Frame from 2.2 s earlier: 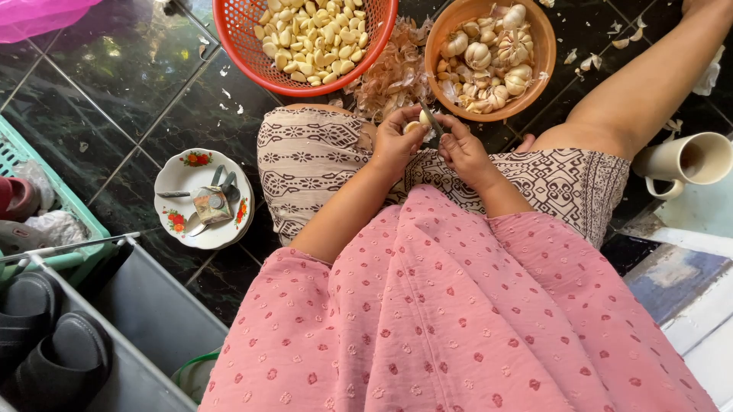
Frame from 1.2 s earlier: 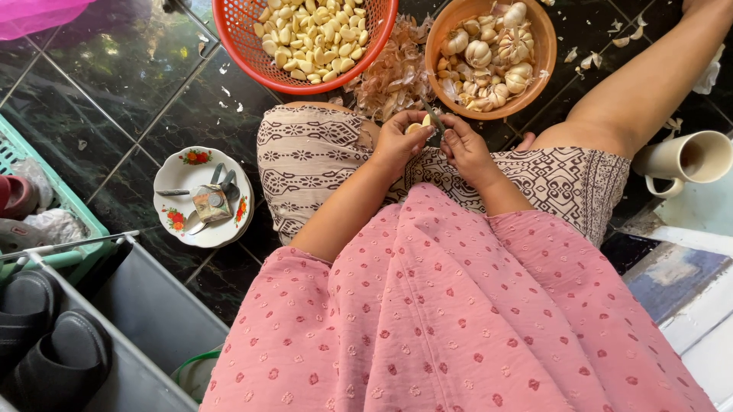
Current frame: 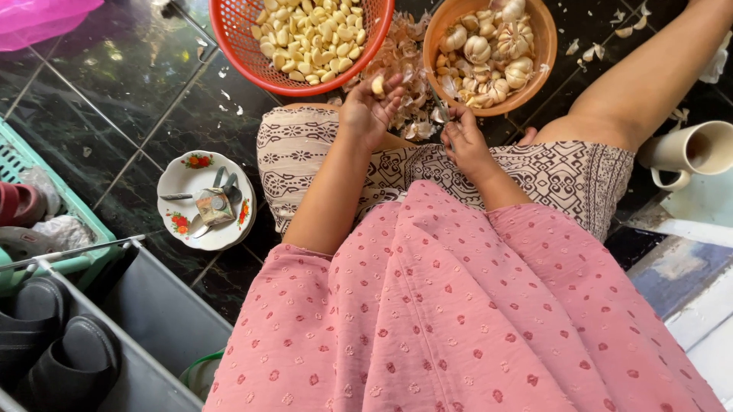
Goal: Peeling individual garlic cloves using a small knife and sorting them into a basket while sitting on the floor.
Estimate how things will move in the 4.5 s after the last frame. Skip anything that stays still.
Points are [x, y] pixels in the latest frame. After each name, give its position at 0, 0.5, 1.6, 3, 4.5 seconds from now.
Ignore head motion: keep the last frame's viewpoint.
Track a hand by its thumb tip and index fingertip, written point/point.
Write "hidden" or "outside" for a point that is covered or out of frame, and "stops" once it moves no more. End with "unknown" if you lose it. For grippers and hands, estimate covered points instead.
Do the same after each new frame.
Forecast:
small knife with teal handle: [444, 112] [438, 122] hidden hidden [428, 122]
curved garlic clove: hidden [404, 102] [415, 122] [418, 124] [416, 118]
left hand: [372, 85]/[385, 70] [403, 103]/[404, 88] [413, 111]/[412, 116] [414, 118]/[409, 119] [416, 126]/[414, 113]
right hand: [447, 123]/[446, 117] [441, 129]/[439, 119] [433, 133]/[424, 117] [435, 128]/[417, 116] [438, 128]/[426, 118]

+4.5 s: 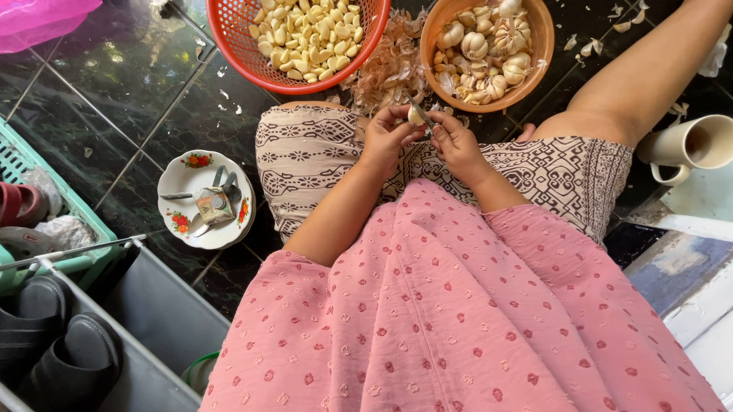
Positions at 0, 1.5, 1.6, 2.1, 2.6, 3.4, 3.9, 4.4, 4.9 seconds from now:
left hand: [414, 123]/[412, 110] [420, 127]/[415, 100] [419, 128]/[418, 114] [421, 125]/[419, 109] [418, 127]/[406, 94] [421, 124]/[414, 103] [408, 118]/[405, 100] [412, 119]/[409, 103] [417, 122]/[414, 106]
right hand: [437, 125]/[424, 115] [434, 125]/[426, 96] [433, 128]/[421, 103] [441, 125]/[426, 111] [437, 133]/[423, 117] [446, 125]/[433, 113] [443, 126]/[433, 116] [441, 130]/[427, 119] [438, 129]/[424, 116]

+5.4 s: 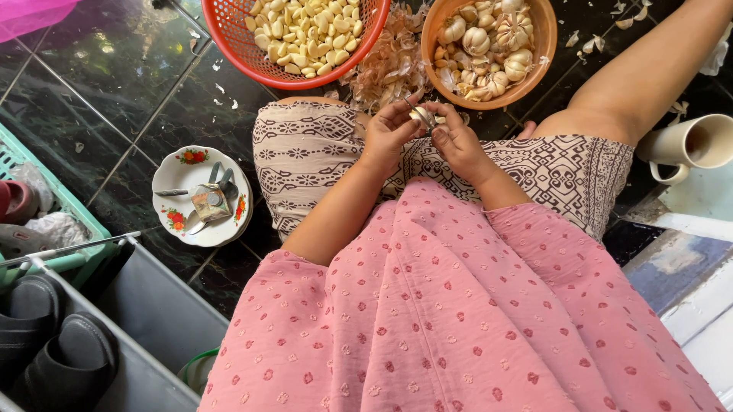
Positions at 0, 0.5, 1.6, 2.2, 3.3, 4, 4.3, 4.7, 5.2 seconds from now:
small knife with teal handle: [428, 119] [422, 121] [431, 118] [435, 117] [430, 116] [429, 114] [430, 112] [433, 111] [453, 90]
curved garlic clove: [419, 116] [415, 119] [416, 115] [419, 110] [419, 109] [420, 112] [422, 113] [423, 113] [443, 97]
left hand: [420, 120]/[415, 96] [416, 125]/[415, 96] [421, 121]/[418, 102] [420, 117]/[417, 96] [425, 115]/[414, 98] [425, 117]/[415, 94] [424, 118]/[415, 93] [428, 120]/[417, 94] [450, 102]/[438, 74]
right hand: [436, 126]/[425, 105] [430, 126]/[419, 107] [440, 121]/[427, 109] [444, 117]/[430, 106] [438, 122]/[429, 109] [441, 122]/[427, 111] [442, 121]/[428, 111] [445, 119]/[429, 110] [460, 106]/[449, 94]

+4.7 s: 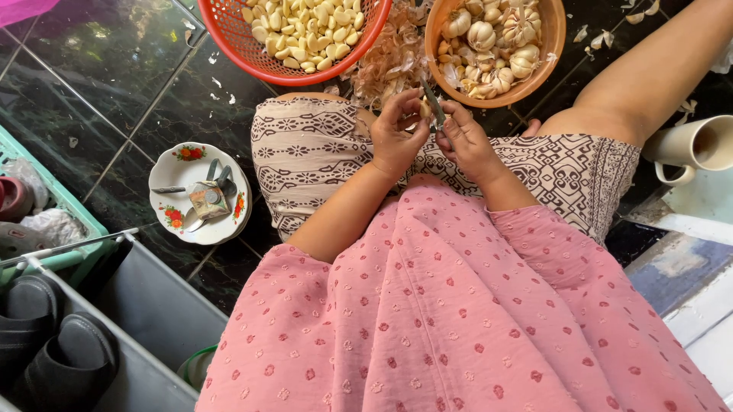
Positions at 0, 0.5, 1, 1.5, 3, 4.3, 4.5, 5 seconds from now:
small knife with teal handle: [435, 108] [457, 87] [517, 50] [469, 76] [463, 78] [467, 86] [462, 79] [468, 75]
curved garlic clove: [425, 110] [446, 94] [483, 66] [454, 68] [448, 83] [450, 86] stops
left hand: [430, 116]/[419, 90] [453, 99]/[441, 70] [478, 70]/[480, 45] [450, 68]/[446, 61] [449, 92]/[446, 82] [449, 95]/[441, 89] [451, 95]/[443, 92] [452, 95]/[450, 87]
right hand: [448, 117]/[431, 107] [464, 103]/[452, 90] [528, 54]/[518, 40] [481, 84]/[468, 71] [476, 87]/[456, 77] [479, 86]/[461, 78] [474, 86]/[457, 84] [480, 84]/[463, 88]

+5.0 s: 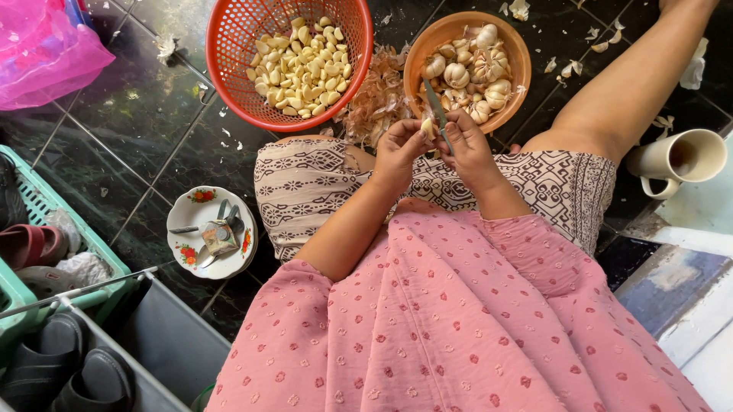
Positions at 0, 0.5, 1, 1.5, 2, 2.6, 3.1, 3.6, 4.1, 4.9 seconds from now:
small knife with teal handle: [439, 114] [433, 116] [435, 118] [428, 118] [420, 122] [414, 129] [425, 121] [412, 124] [396, 122] [436, 125]
curved garlic clove: [427, 127] [425, 124] [425, 127] [422, 128] [414, 129] [411, 137] [390, 132] [393, 131] [397, 139] hidden
left hand: [428, 131]/[426, 125] [425, 129]/[420, 122] [422, 131]/[422, 122] [425, 135]/[420, 128] [420, 132]/[412, 126] [412, 143]/[409, 130] [390, 131]/[391, 119] [354, 120]/[392, 111] [367, 127]/[397, 122] [399, 86]/[399, 80]
right hand: [450, 121]/[435, 125] [442, 126]/[430, 123] [443, 125]/[434, 126] [438, 128]/[429, 128] [429, 133]/[421, 135] [426, 137]/[415, 126] [435, 133]/[425, 125] [411, 142]/[405, 126] [405, 130]/[394, 118] [441, 140]/[431, 137]

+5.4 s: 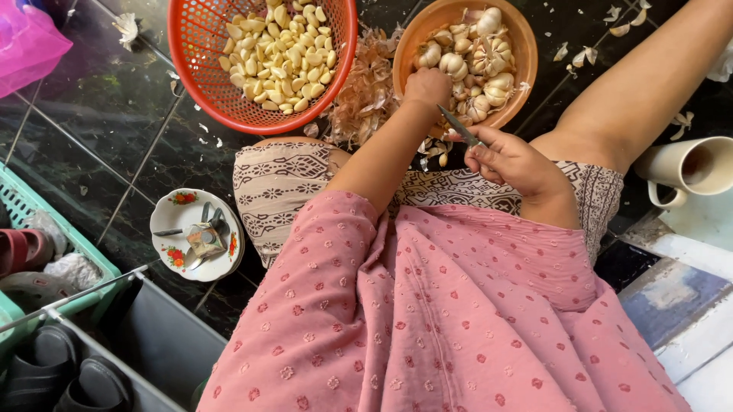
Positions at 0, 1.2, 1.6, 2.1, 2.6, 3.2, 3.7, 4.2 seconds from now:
small knife with teal handle: [460, 128] [399, 141] [397, 141] [394, 144] [397, 141] [392, 146] stops
left hand: [436, 93]/[439, 96] [388, 143]/[384, 128] [389, 145]/[384, 135] [383, 144]/[378, 145] [379, 142]/[382, 128] [382, 147]/[375, 127] stops
right hand: [473, 148]/[450, 137] [407, 146]/[398, 136] [406, 148]/[396, 138] [405, 151]/[390, 143] [408, 150]/[393, 138] [402, 154]/[389, 136] [402, 152]/[386, 144] [399, 151]/[382, 142]

